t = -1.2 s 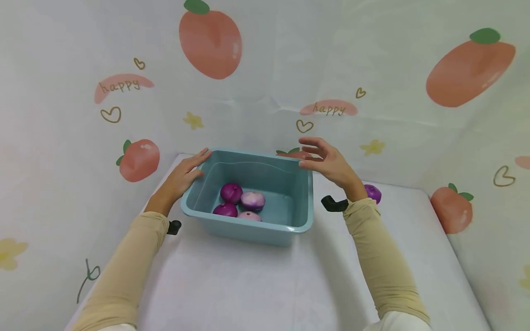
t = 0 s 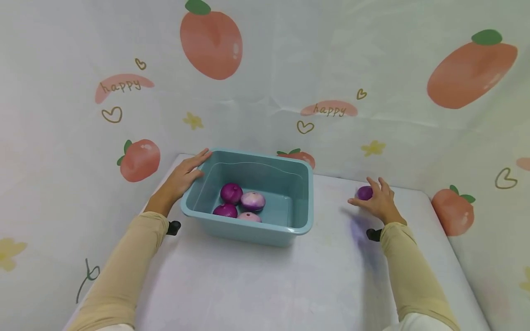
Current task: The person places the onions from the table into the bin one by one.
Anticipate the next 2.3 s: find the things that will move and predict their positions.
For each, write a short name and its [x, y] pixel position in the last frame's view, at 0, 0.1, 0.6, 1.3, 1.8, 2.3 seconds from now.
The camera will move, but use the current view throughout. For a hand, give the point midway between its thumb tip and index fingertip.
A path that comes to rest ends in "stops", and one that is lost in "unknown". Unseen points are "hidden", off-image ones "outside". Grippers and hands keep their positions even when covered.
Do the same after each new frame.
purple onion: [368, 194] [368, 194] [366, 195] [353, 184] [324, 149] [273, 145]
right hand: [358, 190] [357, 194] [360, 192] [350, 179] [320, 142] [266, 141]

